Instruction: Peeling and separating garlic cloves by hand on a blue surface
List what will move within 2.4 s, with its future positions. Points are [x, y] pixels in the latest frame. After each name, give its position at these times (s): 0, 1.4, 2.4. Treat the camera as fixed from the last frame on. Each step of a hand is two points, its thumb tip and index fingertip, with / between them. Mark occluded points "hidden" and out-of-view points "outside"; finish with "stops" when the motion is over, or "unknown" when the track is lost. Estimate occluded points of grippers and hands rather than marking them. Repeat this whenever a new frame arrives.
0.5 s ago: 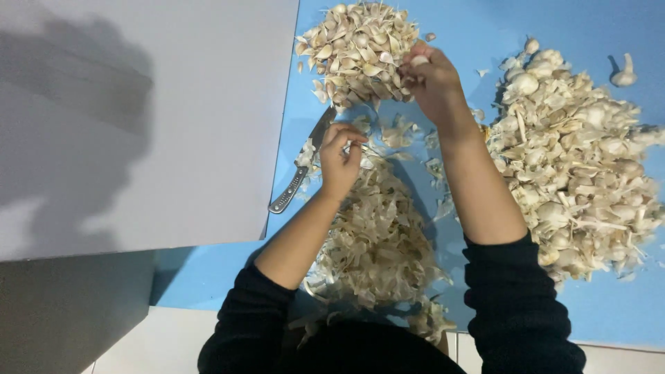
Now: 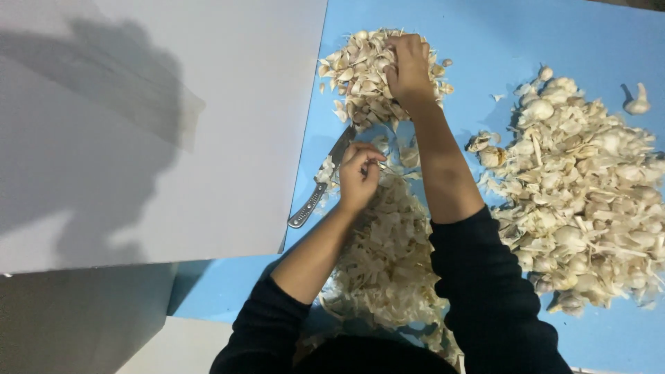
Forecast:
partly peeled garlic bulb piece: [370, 165] [396, 162] [401, 163]
left hand: [372, 161]/[384, 160] [396, 167]/[402, 153] [404, 164]/[405, 156]
right hand: [394, 67]/[385, 46] [402, 161]/[406, 155] [403, 166]/[398, 158]

